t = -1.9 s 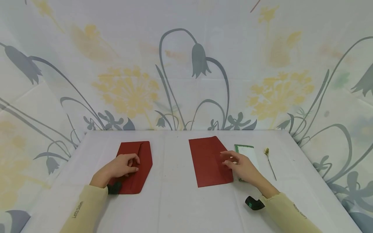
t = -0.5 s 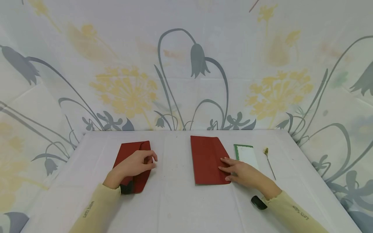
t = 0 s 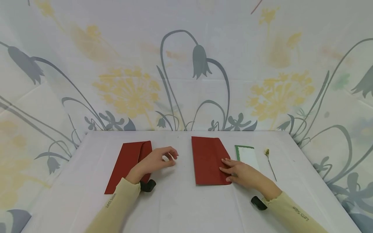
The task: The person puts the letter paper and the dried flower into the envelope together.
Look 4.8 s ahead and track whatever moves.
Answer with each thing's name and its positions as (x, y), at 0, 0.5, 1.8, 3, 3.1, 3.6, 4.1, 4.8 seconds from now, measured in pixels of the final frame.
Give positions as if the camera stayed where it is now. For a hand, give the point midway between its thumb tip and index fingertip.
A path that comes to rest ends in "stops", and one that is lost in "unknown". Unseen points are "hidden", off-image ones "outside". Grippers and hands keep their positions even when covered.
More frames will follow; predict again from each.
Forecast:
left hand: (178, 160) (204, 157) (218, 164) (219, 157) (218, 158) (217, 162) stops
right hand: (225, 174) (225, 174) (225, 174) (225, 174) (225, 174) (225, 174) (231, 164) (252, 159)

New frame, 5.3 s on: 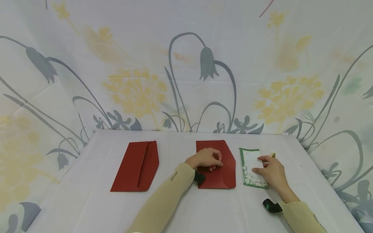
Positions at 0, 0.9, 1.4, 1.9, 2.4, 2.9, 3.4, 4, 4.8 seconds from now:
green-bordered letter paper: (254, 168) (255, 167) (256, 167) (255, 162) (249, 157) (239, 157) (235, 160) (231, 161) (229, 164)
right hand: (256, 164) (264, 161) (264, 162) (263, 156) (258, 152) (249, 153) (243, 155) (237, 156) (233, 158)

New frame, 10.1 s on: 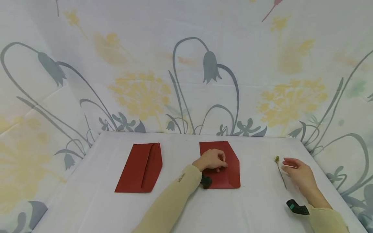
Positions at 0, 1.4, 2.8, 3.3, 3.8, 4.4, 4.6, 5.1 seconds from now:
dried yellow flower: (280, 171) (279, 170) (268, 162) (249, 161) (231, 162) (228, 162) (226, 161) hidden
right hand: (282, 162) (279, 165) (265, 159) (247, 158) (232, 158) (230, 158) (229, 158) (227, 160)

